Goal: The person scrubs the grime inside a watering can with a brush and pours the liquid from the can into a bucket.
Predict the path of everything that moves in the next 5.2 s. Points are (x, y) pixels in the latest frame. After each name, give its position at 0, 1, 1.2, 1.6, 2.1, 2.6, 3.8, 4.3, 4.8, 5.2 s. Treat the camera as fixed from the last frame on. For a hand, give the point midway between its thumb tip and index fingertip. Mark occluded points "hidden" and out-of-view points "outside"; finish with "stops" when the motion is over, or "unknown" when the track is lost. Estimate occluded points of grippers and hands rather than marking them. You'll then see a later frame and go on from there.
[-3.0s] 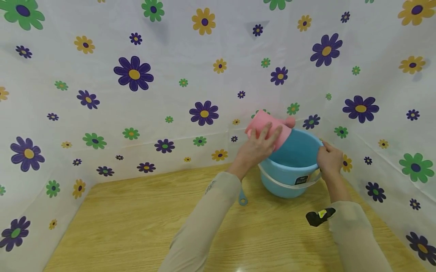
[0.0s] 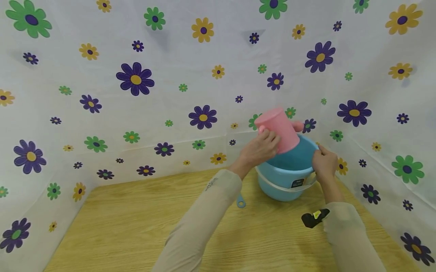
pink watering can: (277, 131) (280, 128) (279, 128) (282, 130) (275, 132) (276, 135) (277, 135) (278, 134) (268, 135) (259, 137)
left hand: (261, 141) (260, 136) (260, 137) (261, 140) (256, 142) (257, 146) (258, 149) (259, 148) (257, 150) (249, 150)

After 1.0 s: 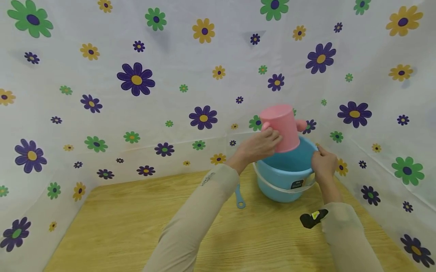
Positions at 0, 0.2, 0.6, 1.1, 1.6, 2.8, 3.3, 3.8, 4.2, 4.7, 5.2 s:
pink watering can: (280, 128) (279, 129) (282, 131) (275, 133) (276, 135) (277, 135) (278, 135) (268, 136) (259, 138) (253, 138) (253, 139)
left hand: (261, 137) (260, 138) (261, 140) (256, 143) (258, 147) (258, 150) (260, 149) (257, 151) (250, 151) (244, 151) (244, 154)

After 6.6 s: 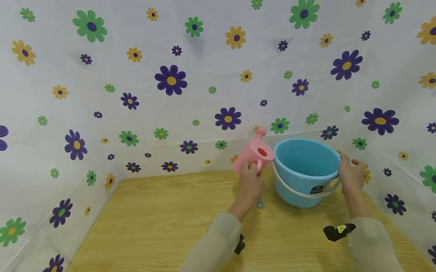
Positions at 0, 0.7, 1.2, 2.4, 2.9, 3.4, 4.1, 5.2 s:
pink watering can: (253, 157) (229, 160) (211, 165) (197, 168) (190, 169) (179, 171) (167, 179) (163, 193)
left hand: (249, 169) (220, 172) (202, 175) (190, 178) (184, 178) (174, 178) (164, 185) (158, 196)
right hand: (336, 157) (314, 162) (297, 167) (283, 170) (269, 177) (255, 180) (249, 183) (242, 188)

